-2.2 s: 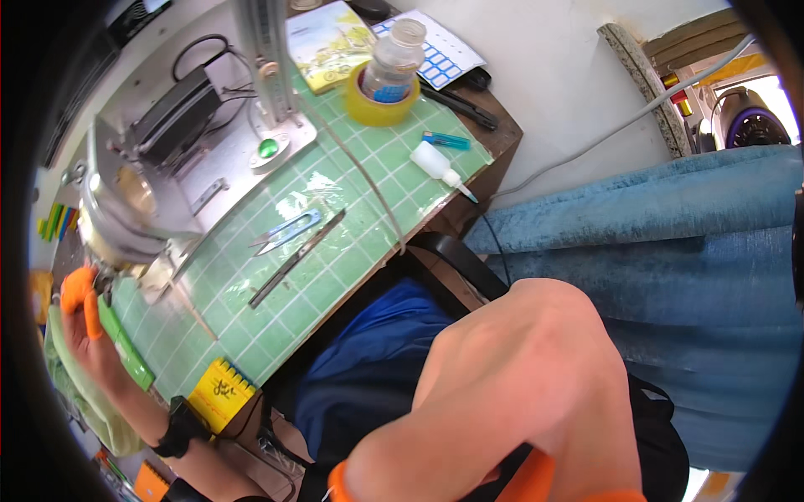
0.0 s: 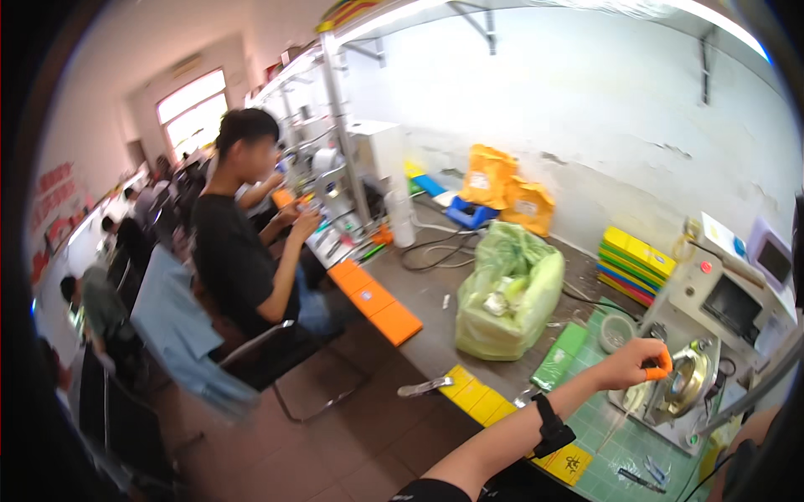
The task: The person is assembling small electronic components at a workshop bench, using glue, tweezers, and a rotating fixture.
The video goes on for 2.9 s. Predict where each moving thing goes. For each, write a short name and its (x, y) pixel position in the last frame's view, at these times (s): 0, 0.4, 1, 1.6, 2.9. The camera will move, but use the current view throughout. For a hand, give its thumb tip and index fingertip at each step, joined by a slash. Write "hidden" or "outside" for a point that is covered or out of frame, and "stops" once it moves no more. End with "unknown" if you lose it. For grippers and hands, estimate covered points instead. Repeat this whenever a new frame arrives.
left hand: (666, 372)/(665, 367) (639, 382)/(646, 375) (625, 328)/(637, 318) (618, 323)/(624, 319) (649, 374)/(654, 368)

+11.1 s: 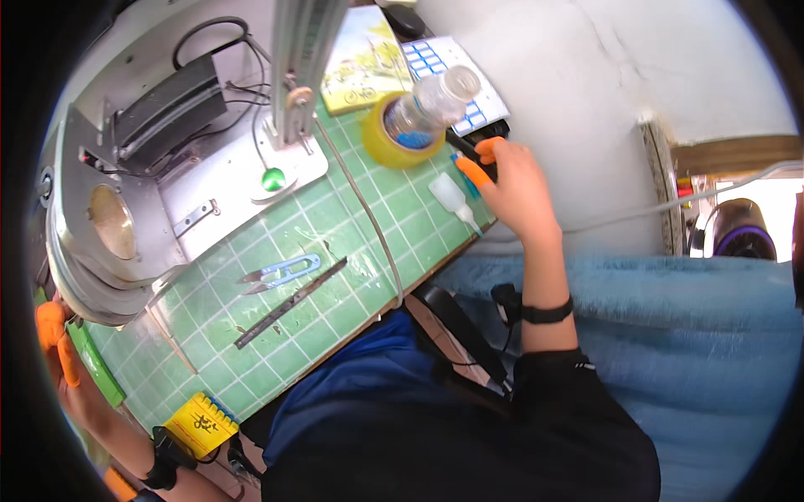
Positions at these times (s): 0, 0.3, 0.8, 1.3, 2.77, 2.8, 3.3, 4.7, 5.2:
small white glue bottle with teal needle tip: (451, 197) (449, 198) (597, 32) (565, 28) outside outside hidden (543, 38) (403, 83)
left hand: (56, 342)/(51, 309) (64, 341)/(66, 329) (69, 351)/(68, 335) (65, 362)/(64, 344) (89, 334)/(77, 326) (89, 334)/(78, 326) (94, 339)/(77, 326) (79, 342)/(72, 324) (68, 332)/(53, 299)
right hand: (469, 169)/(485, 160) (438, 209)/(451, 183) (590, 30)/(586, 17) (564, 20)/(556, 12) unknown

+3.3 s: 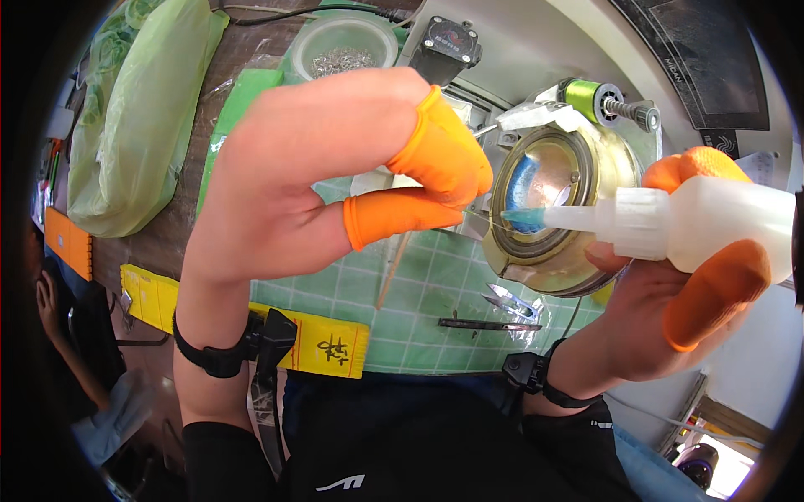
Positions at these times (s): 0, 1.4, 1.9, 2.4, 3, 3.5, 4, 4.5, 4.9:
small white glue bottle with teal needle tip: (703, 226) (706, 311) (676, 300) stops
long black tweezers: (490, 325) (490, 325) (490, 325) (524, 318) (667, 272) (648, 278) (642, 274) (667, 423) (495, 329)
tiny metal component with thin lead: (467, 211) hidden hidden hidden (460, 196) (469, 196) (467, 194) (473, 208) hidden
left hand: (438, 225)/(437, 185) (303, 147)/(311, 118) (320, 124)/(342, 70) (436, 197)/(435, 179) (435, 206)/(427, 182) (436, 205)/(436, 175) (434, 208)/(431, 173) (446, 218)/(440, 192) (437, 240)/(457, 231)
right hand: (767, 266)/(701, 160) (704, 308)/(708, 301) (571, 357)/(581, 346) (516, 382)/(519, 355) (620, 268)/(651, 205) (571, 267)/(617, 203) (529, 260)/(582, 193) (602, 420)/(619, 388) (561, 284)/(588, 263)

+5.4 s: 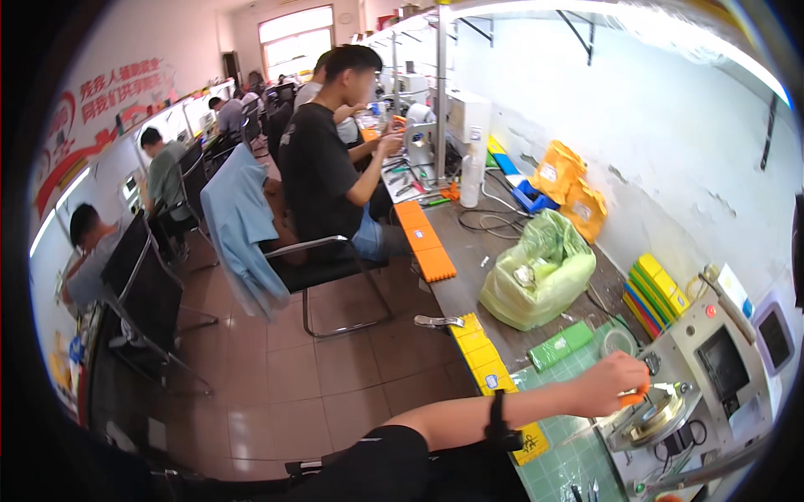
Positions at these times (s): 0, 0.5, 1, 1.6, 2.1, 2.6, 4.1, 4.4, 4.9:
tiny metal component with thin lead: hidden hidden (451, 377) (502, 435) (513, 429) (501, 411) hidden hidden hidden
left hand: (632, 399)/(632, 393) (217, 261)/(209, 252) (445, 383)/(448, 362) (499, 441)/(507, 422) (507, 432)/(505, 416) (489, 416)/(496, 383) (445, 338)/(455, 329) (436, 333)/(446, 323) (536, 483)/(568, 462)
right hand: outside/(671, 501) outside/(617, 499) outside (512, 454)/(538, 424) (511, 437)/(529, 420) (503, 425)/(513, 409) (510, 456)/(531, 410) (508, 456)/(530, 410) (531, 468)/(555, 439)

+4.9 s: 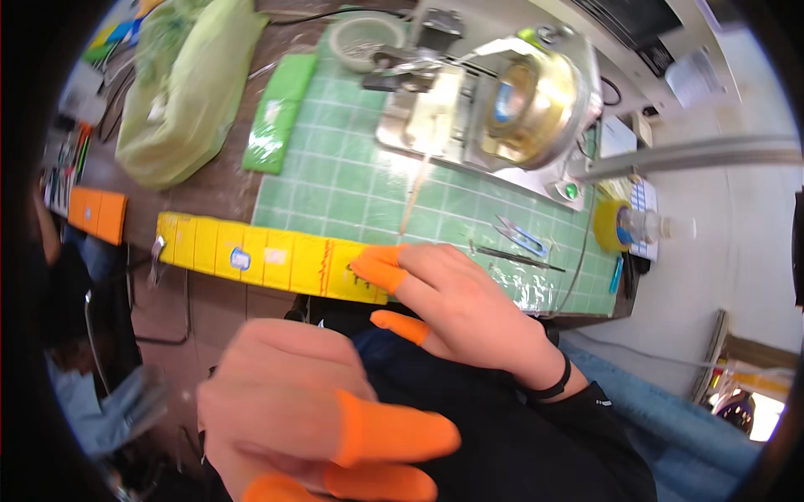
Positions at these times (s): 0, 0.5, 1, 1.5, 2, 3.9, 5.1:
left hand: (396, 481)/(398, 451) (472, 492)/(527, 459) (266, 30)/outside (355, 51)/(361, 42) (360, 41)/(358, 32) (360, 32)/(361, 28) (334, 244)/(337, 211)
right hand: (390, 317)/(371, 261) (456, 305)/(456, 278) (449, 268)/(441, 227) (415, 259)/(408, 222) (427, 259)/(426, 233) unknown

